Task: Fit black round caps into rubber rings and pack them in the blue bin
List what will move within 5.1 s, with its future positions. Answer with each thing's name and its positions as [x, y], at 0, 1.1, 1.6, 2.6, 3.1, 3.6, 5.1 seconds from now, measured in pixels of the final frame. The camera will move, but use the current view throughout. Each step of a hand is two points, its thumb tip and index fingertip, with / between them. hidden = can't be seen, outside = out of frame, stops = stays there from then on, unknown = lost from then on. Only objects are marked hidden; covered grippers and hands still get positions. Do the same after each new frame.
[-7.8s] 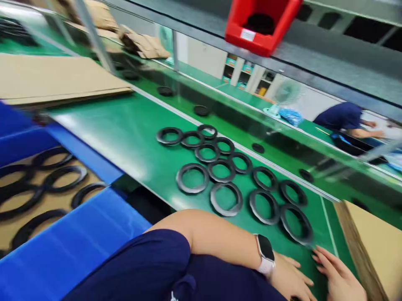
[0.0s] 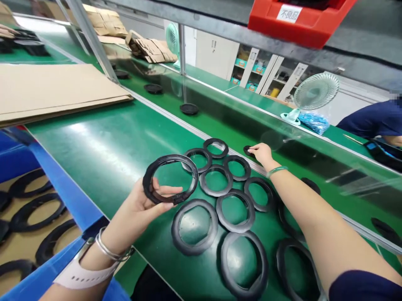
black rubber ring: [171, 179] outside outside outside outside outside [239, 136]
black round cap: [249, 151] outside outside outside outside outside [239, 136]
left hand: [176, 201]/[160, 188] outside/[243, 298] outside/[239, 295] outside outside/[224, 281] unknown
right hand: [249, 151]/[249, 150] outside outside outside outside/[284, 300] outside [240, 146]/[236, 140]

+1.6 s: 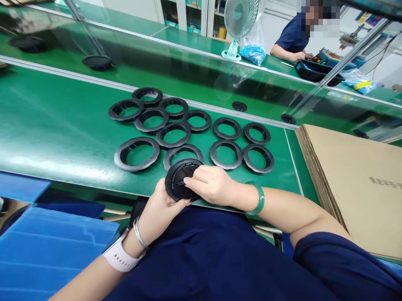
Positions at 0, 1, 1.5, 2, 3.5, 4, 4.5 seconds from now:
black rubber ring: [185, 181] [184, 182] [182, 182] [180, 186] [162, 74] [161, 79] [161, 79]
black round cap: [184, 181] [183, 182] [180, 182] [180, 186] [162, 75] [161, 78] [161, 78]
black round cap: [239, 106] [239, 106] [239, 106] [239, 106] [239, 106] [220, 96] [209, 93]
left hand: [191, 199]/[178, 179] [191, 199]/[178, 183] [185, 200]/[167, 178] unknown
right hand: [189, 184]/[188, 184] [187, 181]/[182, 175] [187, 171]/[190, 159] [179, 195]/[185, 170] [171, 88]/[165, 83] [221, 102]/[221, 100] [209, 100]/[210, 98]

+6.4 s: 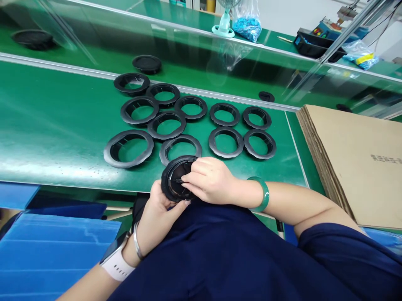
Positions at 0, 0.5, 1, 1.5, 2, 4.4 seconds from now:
black rubber ring: [181, 178] [180, 177] [182, 179] [177, 182] [176, 186] [189, 55]
black round cap: [182, 178] [181, 178] [182, 179] [177, 182] [177, 186] [189, 54]
left hand: [190, 198]/[174, 185] [191, 199]/[172, 180] [191, 198]/[172, 178] [187, 199]/[164, 179] [172, 188]/[171, 174] [124, 73]/[110, 53]
right hand: [183, 182]/[187, 182] [181, 183]/[185, 183] [187, 177]/[181, 171] [189, 168]/[187, 158] [181, 182]/[187, 168] [207, 49]/[207, 60]

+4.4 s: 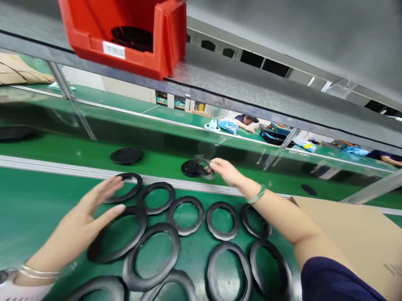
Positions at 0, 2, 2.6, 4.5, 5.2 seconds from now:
black rubber ring: hidden [129, 269] outside [222, 244] [230, 250]
black round cap: hidden [234, 180] [245, 199] hidden [235, 246]
left hand: [124, 202]/[118, 178] [133, 242]/[134, 235] [198, 287]/[194, 257] [234, 277]/[226, 253] [236, 282]/[219, 250]
right hand: [209, 164]/[208, 169] [233, 180]/[232, 176] [250, 199]/[247, 196] unknown

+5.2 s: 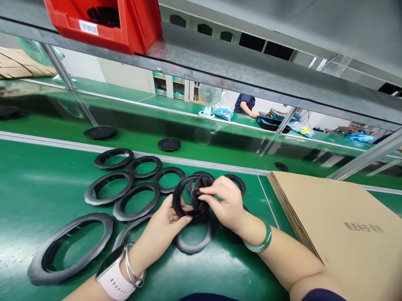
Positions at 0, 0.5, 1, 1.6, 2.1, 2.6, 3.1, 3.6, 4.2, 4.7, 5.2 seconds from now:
black rubber ring: [193, 196] [191, 202] [192, 201] [192, 203] [192, 204] [189, 196] [192, 205] [188, 210] [197, 196] [196, 197] [195, 199]
black round cap: [199, 195] [191, 203] [193, 202] [193, 203] [192, 204] [189, 197] [192, 206] [188, 210] [197, 195] [196, 197] [194, 198]
right hand: [203, 192]/[200, 192] [192, 203]/[190, 203] [195, 203]/[192, 205] [190, 206]/[195, 205] [191, 207]/[194, 204] [197, 194]/[197, 182] [198, 193]/[203, 193] [186, 208]/[191, 195] [197, 196]/[198, 187] stops

